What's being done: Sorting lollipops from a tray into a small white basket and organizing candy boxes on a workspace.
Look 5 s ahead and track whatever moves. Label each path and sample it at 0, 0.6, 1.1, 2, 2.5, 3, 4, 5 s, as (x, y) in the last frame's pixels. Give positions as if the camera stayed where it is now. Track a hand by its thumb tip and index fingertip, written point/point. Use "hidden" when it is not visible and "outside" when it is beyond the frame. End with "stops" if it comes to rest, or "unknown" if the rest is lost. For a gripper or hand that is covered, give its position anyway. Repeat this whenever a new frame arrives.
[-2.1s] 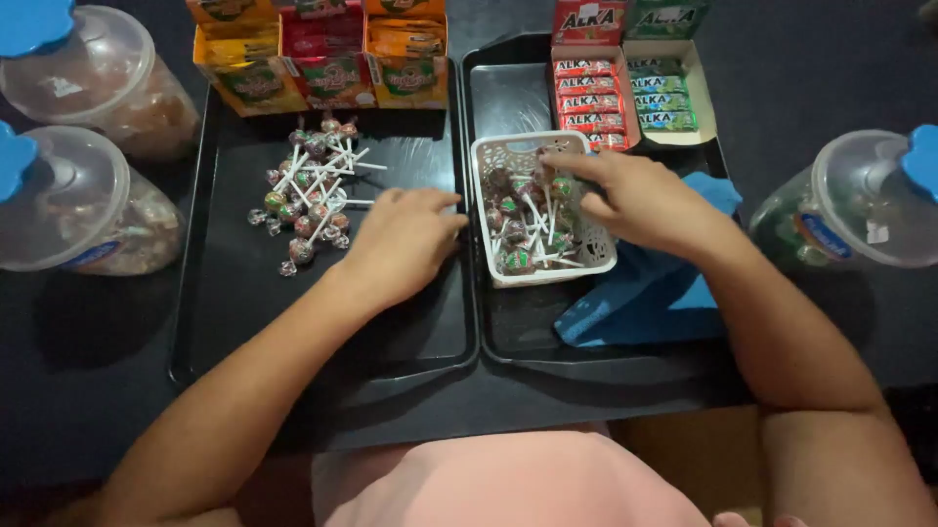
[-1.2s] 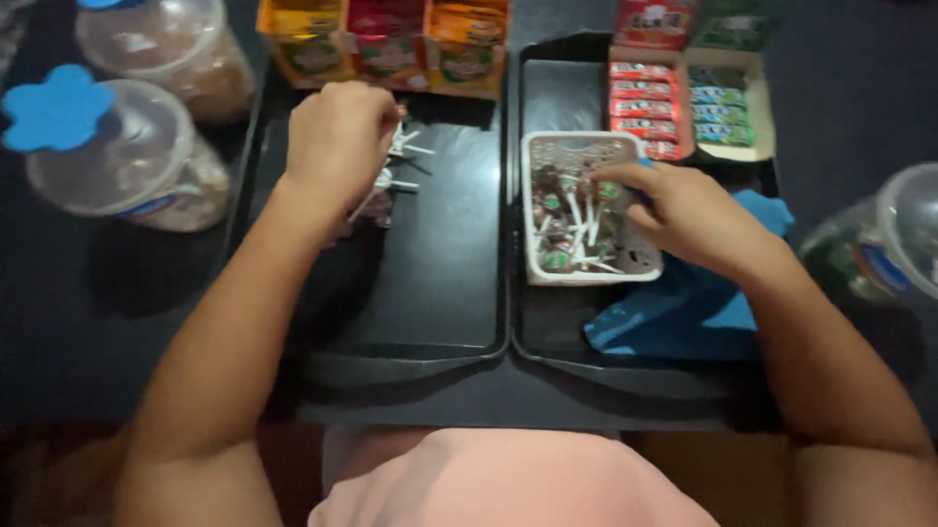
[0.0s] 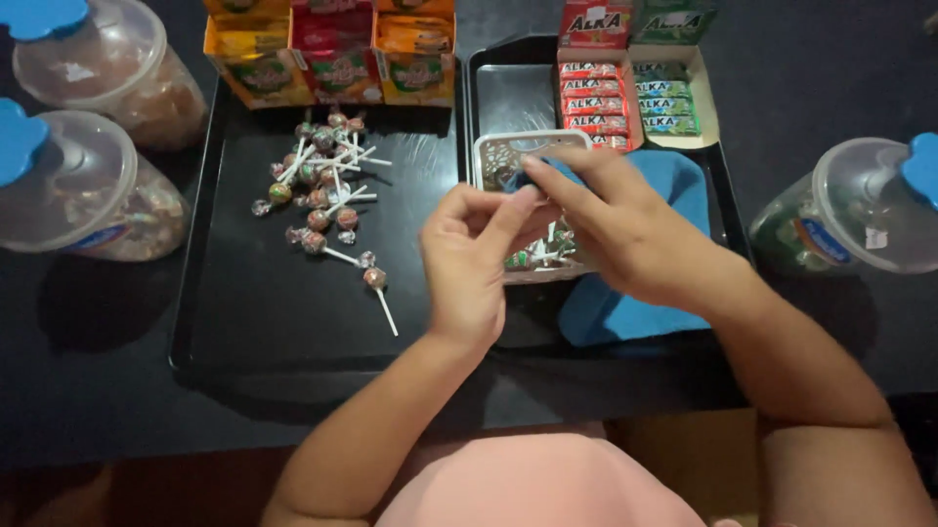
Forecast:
blue cloth: (638, 271) (630, 284) (636, 258) (641, 290) (635, 283) (637, 257) (621, 263) (619, 282)
dark wrapped lollipop: (520, 193) (592, 211) (566, 223) (525, 224) hidden hidden hidden hidden
orange-red wrapped lollipop: (377, 284) (377, 284) (377, 284) (377, 284) (380, 297) (411, 216) (533, 197) (562, 190)
left hand: (526, 196)/(515, 210) (560, 224)/(567, 220) (577, 240)/(577, 255) (514, 237)/(522, 239) (380, 302)/(379, 275) (428, 235)/(426, 206) (537, 207)/(557, 207) (571, 209)/(549, 158)
right hand: (576, 208)/(532, 171) (618, 200)/(596, 190) (561, 236)/(537, 205) (579, 227)/(577, 225) (619, 196)/(582, 139) (613, 162)/(638, 111) (560, 245)/(544, 200) (577, 209)/(569, 193)

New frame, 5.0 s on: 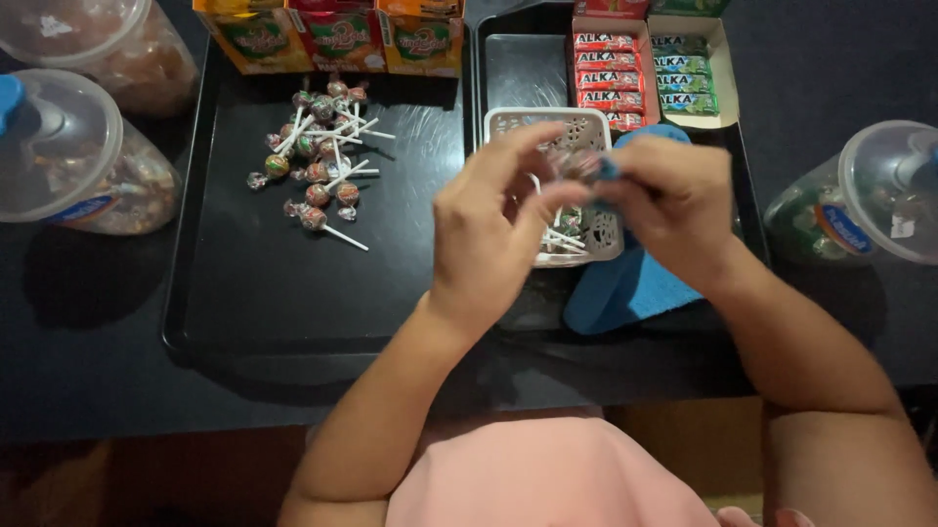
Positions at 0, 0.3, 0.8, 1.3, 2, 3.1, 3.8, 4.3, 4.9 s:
blue cloth: (630, 266) (651, 267) (646, 271) (646, 271) (650, 267) (630, 271) (635, 271) (650, 260) (647, 260)
orange-red wrapped lollipop: (580, 167) (509, 156) (523, 191) hidden hidden hidden hidden hidden hidden
red wrapped lollipop: (317, 195) (317, 195) (317, 195) (317, 195) (316, 190) (549, 184) (570, 177) (526, 218) hidden
left hand: (584, 188)/(563, 132) (513, 170)/(504, 153) (538, 221)/(529, 231) (521, 216)/(548, 210) (334, 187)/(319, 172) (542, 178)/(560, 166) (591, 217)/(551, 135) (541, 245)/(526, 231) (418, 228)/(430, 233)
right hand: (590, 188)/(581, 172) (603, 163)/(609, 163) (588, 175)/(589, 153) (589, 186)/(586, 169) (591, 188)/(587, 171) (578, 219)/(583, 166) (601, 195)/(605, 202) (601, 155)/(630, 132) (588, 188)/(604, 151)

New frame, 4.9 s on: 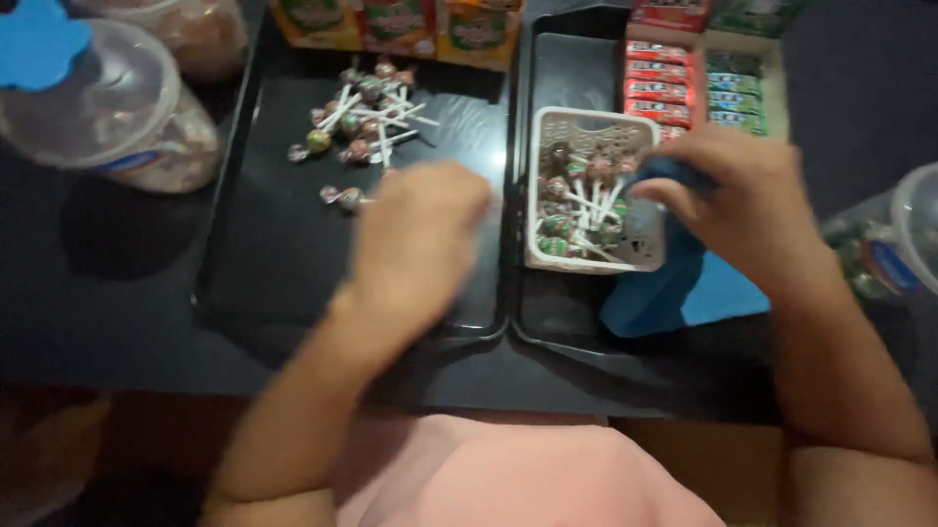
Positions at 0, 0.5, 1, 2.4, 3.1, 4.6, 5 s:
blue cloth: (684, 275) (699, 232) (679, 269) (676, 267) (671, 291) (686, 258) (711, 271)
orange-red wrapped lollipop: (352, 199) (375, 211) (636, 183) (651, 183) (613, 199) hidden hidden
orange wrapped lollipop: (391, 178) (391, 178) (391, 178) (391, 178) (391, 178) (468, 133) (614, 155)
left hand: (455, 218)/(467, 224) (366, 230)/(356, 219) (626, 197)/(648, 166) (617, 215)/(615, 224) (613, 221)/(621, 187) (485, 171)/(475, 159) (620, 170)/(649, 133)
right hand: (631, 196)/(653, 160) (711, 117)/(739, 106) (710, 169)/(661, 185) (692, 172)/(638, 163) (618, 214)/(630, 200) (699, 128)/(672, 130) (635, 180)/(643, 115)

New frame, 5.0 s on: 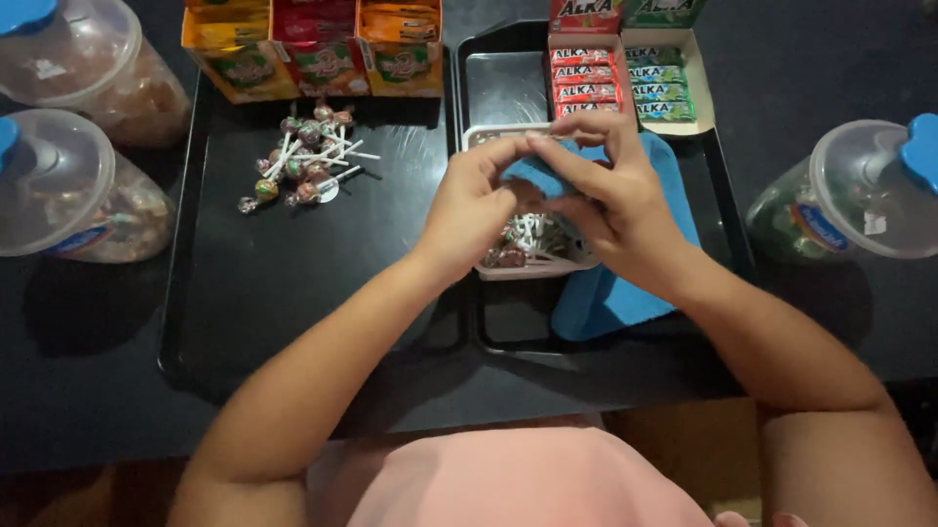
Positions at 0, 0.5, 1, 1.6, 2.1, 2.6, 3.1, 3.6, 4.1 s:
orange wrapped lollipop: (520, 168) (557, 188) (527, 178) (493, 149) (488, 182) stops
left hand: (540, 178)/(559, 141) (548, 197)/(546, 198) (523, 186)/(532, 189) (490, 133)/(490, 124) (442, 134)/(442, 99) (475, 349)/(485, 295) (474, 350)/(481, 307) (465, 355)/(467, 316) (300, 159)/(308, 151)
right hand: (547, 188)/(538, 129) (564, 150)/(563, 174) (545, 179)/(529, 169) (534, 183)/(558, 199) (549, 159)/(567, 168) (552, 153)/(543, 148) (558, 148)/(552, 152) (567, 141)/(555, 147) (572, 137)/(564, 131)

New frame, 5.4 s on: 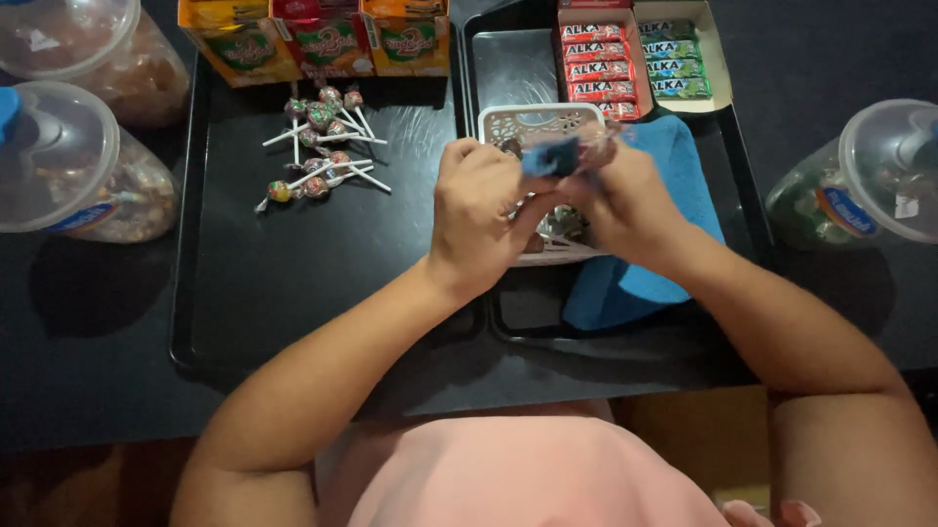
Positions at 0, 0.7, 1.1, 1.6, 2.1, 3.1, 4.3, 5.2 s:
blue cloth: (638, 249) (646, 255) (637, 236) (648, 230) (652, 254) (640, 247) (648, 263) (658, 251)
red wrapped lollipop: (539, 179) (504, 163) (509, 162) (509, 162) hidden hidden hidden hidden
wrapped lollipop with white stick: hidden hidden (331, 121) (392, 97) (516, 149) (551, 182) (553, 197) hidden
left hand: (567, 189)/(553, 187) (478, 172)/(510, 139) (347, 109)/(345, 114) (413, 90)/(402, 103) (508, 153)/(514, 143) (563, 195)/(547, 205) (553, 239)/(553, 224) (360, 144)/(363, 145)
right hand: (551, 179)/(553, 186) (577, 191)/(584, 185) (607, 109)/(589, 86) (647, 82)/(626, 48) (580, 177)/(527, 137) (574, 165)/(569, 176) (581, 211)/(573, 194) (591, 208)/(555, 190)

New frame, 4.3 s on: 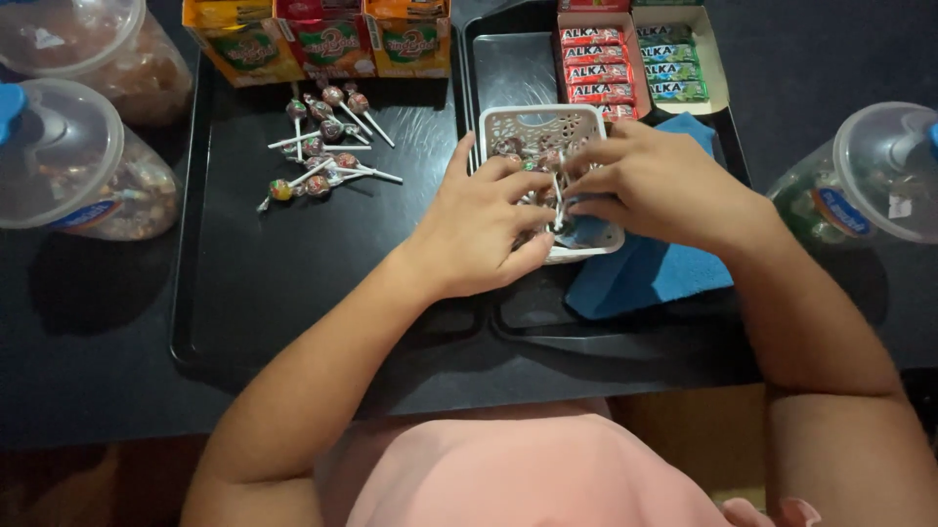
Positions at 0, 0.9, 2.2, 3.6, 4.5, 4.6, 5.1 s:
blue cloth: (645, 263) (655, 251) (639, 249) (638, 249) (631, 240) (633, 245) (641, 259)
dark wrapped lollipop: (331, 129) (331, 133) (523, 159) hidden hidden hidden hidden
pink wrapped lollipop: (347, 161) (347, 161) (347, 161) (347, 161) (530, 157) (560, 176) (564, 156)
left hand: (551, 239)/(551, 225) (361, 145)/(363, 146) (524, 166)/(522, 167) (327, 164)/(337, 159) (516, 154)/(528, 135) (544, 170)/(563, 169) (555, 184)/(552, 128)
right hand: (579, 212)/(571, 195) (588, 209)/(553, 191) (559, 199)/(536, 186) (597, 127)/(594, 131) (613, 108)/(651, 121) (601, 120)/(640, 131) (570, 170)/(558, 132)

